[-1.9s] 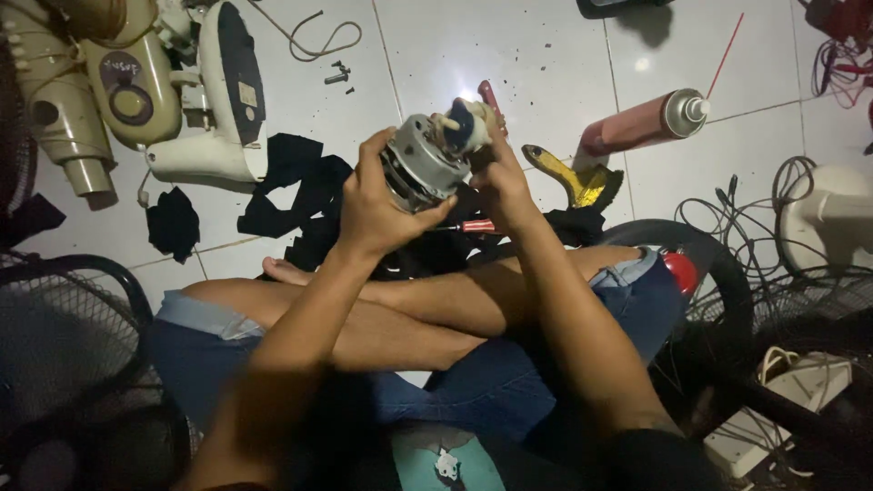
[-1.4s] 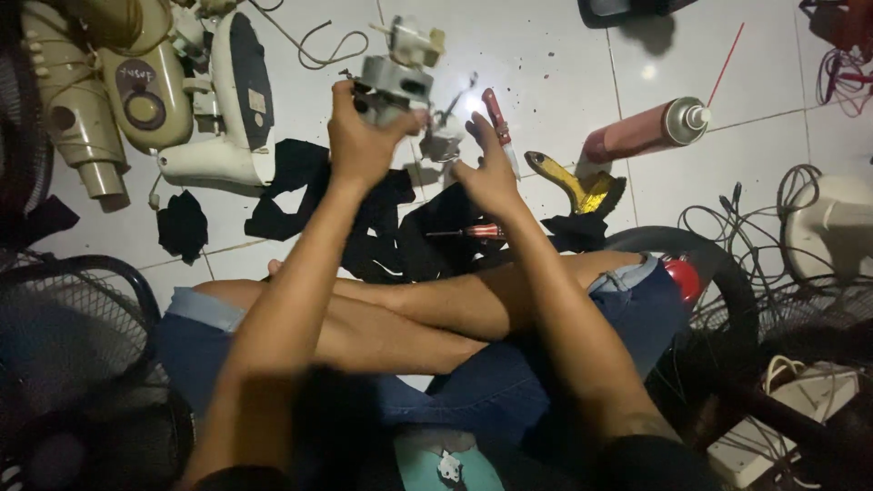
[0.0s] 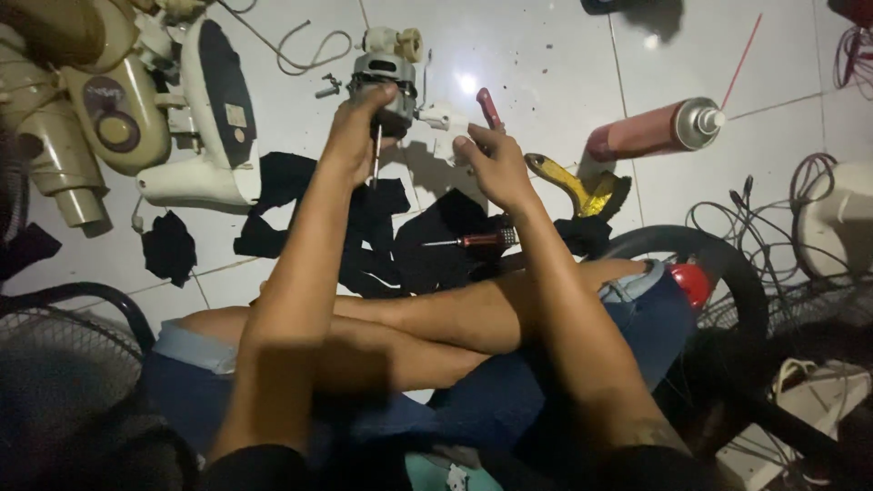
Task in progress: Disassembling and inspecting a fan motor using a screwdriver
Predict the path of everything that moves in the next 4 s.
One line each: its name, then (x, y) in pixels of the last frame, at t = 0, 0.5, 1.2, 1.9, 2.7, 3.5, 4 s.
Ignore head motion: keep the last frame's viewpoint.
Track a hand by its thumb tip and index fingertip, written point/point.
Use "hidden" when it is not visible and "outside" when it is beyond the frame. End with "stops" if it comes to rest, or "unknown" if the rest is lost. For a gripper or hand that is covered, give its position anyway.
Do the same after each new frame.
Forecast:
metal fan motor: (383, 85) (388, 92) (395, 114) (389, 92) (380, 59) (337, 62) (351, 67)
small white plastic fan part: (445, 123) (447, 136) (441, 164) (446, 145) (428, 108) stops
left hand: (392, 89)/(398, 89) (399, 109)/(383, 87) (414, 131)/(390, 121) (401, 106)/(373, 103) (366, 73)/(338, 60) (120, 142)/(73, 172) (112, 141)/(72, 153)
right hand: (458, 137)/(453, 151) (457, 141)/(469, 165) (446, 169)/(455, 183) (456, 159)/(462, 139) (465, 163)/(472, 121) (374, 167)/(384, 124) (344, 101)/(392, 68)

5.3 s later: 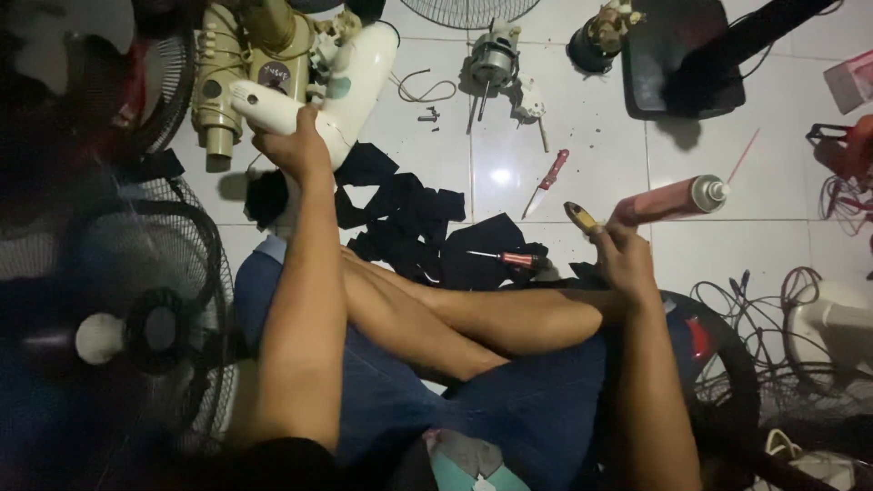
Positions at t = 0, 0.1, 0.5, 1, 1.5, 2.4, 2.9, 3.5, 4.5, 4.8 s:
white fan housing with dark base plate: (334, 102) (344, 98) (464, 172) (509, 197) (497, 229) (521, 217) (496, 215) (406, 168) (462, 176) (465, 176)
red-handled screwdriver: (509, 258) (509, 258) (509, 258) (509, 258) (509, 258) (509, 258) (509, 258) (524, 252) (541, 225) (545, 226)
left hand: (311, 110)/(265, 120) (319, 103)/(260, 107) (455, 204)/(439, 174) (518, 234)/(517, 205) (486, 261)/(524, 207) (489, 207)/(475, 171) (458, 207)/(518, 229) (378, 137)/(419, 132) (460, 193)/(462, 189) (465, 194)/(465, 191)
right hand: (591, 230)/(590, 232) (579, 236)/(581, 251) (579, 236)/(586, 250) (557, 249)/(577, 217) (494, 272)/(529, 208) (581, 266)/(501, 250) (540, 229)/(480, 229) (541, 257)/(536, 248) (553, 266)/(563, 243) (554, 269)/(564, 249)

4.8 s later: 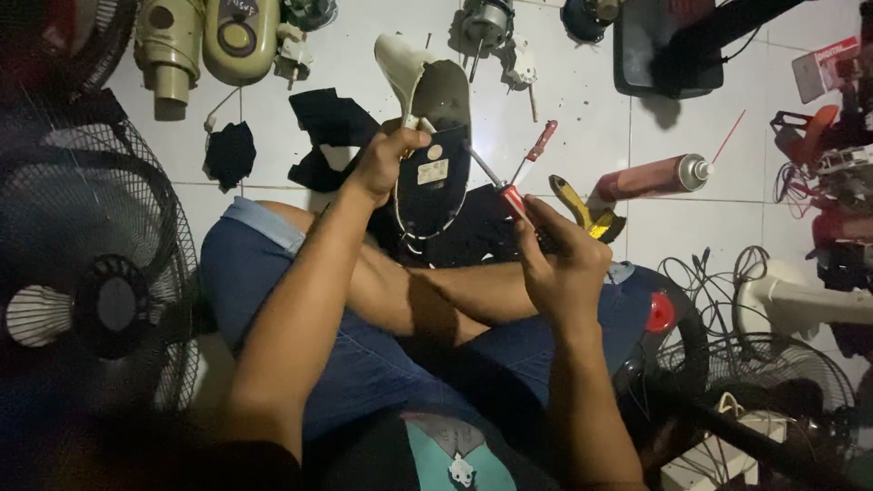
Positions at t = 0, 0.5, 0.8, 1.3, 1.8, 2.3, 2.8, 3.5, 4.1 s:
red-handled screwdriver: (509, 195) (493, 201) (492, 203) (486, 203) (464, 207) (473, 203) (453, 207) (483, 203) (480, 201)
left hand: (432, 149)/(432, 149) (433, 147)/(436, 147) (436, 151)/(437, 149) (437, 161)/(432, 152) (441, 159)/(427, 156) (440, 150)/(429, 157) (439, 150)/(422, 161) stops
right hand: (520, 222)/(529, 201) (520, 222)/(525, 200) (517, 221)/(524, 202) (525, 216)/(514, 209) (496, 220)/(501, 202) (533, 216)/(532, 188) (524, 204)/(512, 191) (522, 218)/(530, 193) (500, 230)/(527, 197)

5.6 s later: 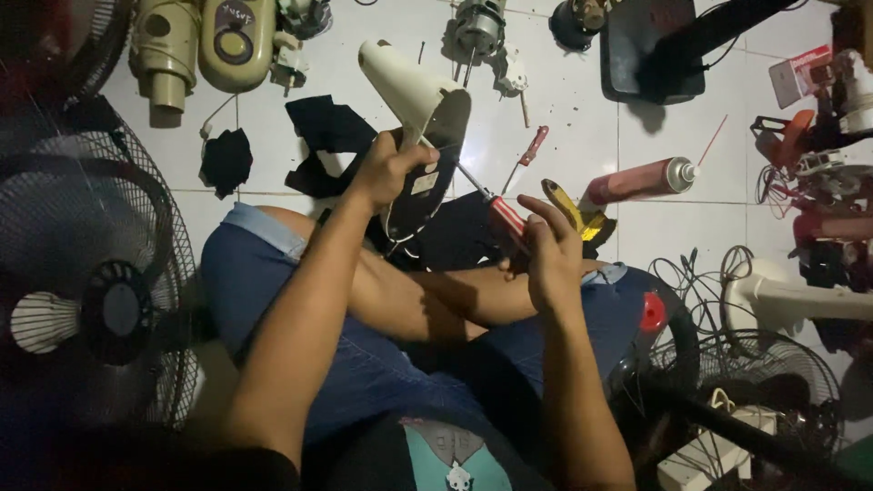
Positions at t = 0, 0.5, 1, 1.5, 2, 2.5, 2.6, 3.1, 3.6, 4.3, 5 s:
right hand: (519, 223)/(506, 196) (509, 236)/(515, 200) (509, 219)/(528, 193) (526, 221)/(502, 216) (511, 223)/(499, 211) (512, 229)/(494, 222) (507, 234)/(499, 223) (505, 227)/(514, 208) (532, 211)/(524, 195) (508, 237)/(540, 190) (515, 228)/(530, 203)

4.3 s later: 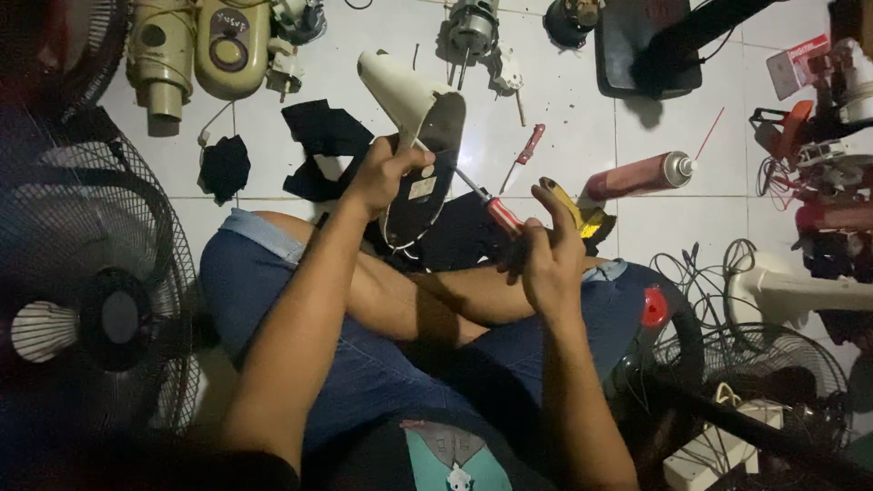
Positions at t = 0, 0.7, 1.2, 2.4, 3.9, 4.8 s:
white fan housing with dark base plate: (420, 145) (421, 145) (415, 155) (414, 151) (403, 136) (395, 127)
red-handled screwdriver: (494, 206) (501, 206) (499, 235) (541, 133) (490, 242) (490, 227)
left hand: (437, 156)/(422, 169) (433, 156)/(427, 163) (410, 130)/(414, 140) (422, 122)/(423, 140) (383, 117)/(391, 127) (375, 121)/(394, 116)
right hand: (507, 235)/(537, 188) (513, 227)/(527, 201) (508, 255)/(521, 244) (485, 152)/(508, 152) (499, 265)/(500, 242) (498, 241)/(491, 233)

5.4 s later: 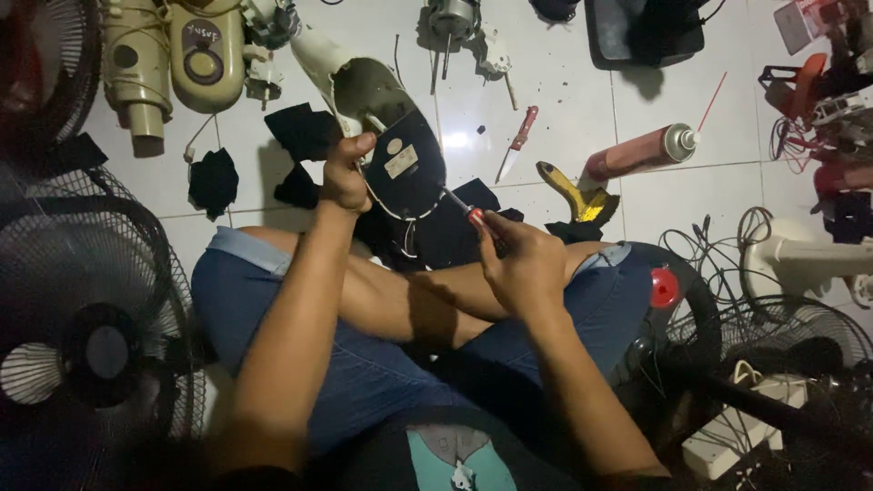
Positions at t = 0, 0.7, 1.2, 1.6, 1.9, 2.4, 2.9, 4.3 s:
red-handled screwdriver: (476, 217) (487, 215) (494, 214) (492, 215) (489, 219) (488, 219) (490, 212) (468, 245)
left hand: (370, 140)/(382, 138) (352, 117)/(371, 112) (348, 115)/(372, 111) (369, 128)/(390, 125) (367, 129)/(388, 129) (368, 123)/(387, 119) (360, 117)/(377, 116) (348, 108)/(369, 117)
right hand: (484, 230)/(483, 214) (513, 226)/(507, 196) (520, 227)/(515, 201) (509, 233)/(514, 192) (499, 239)/(509, 197) (507, 233)/(504, 207) (501, 239)/(510, 209) (482, 261)/(482, 245)

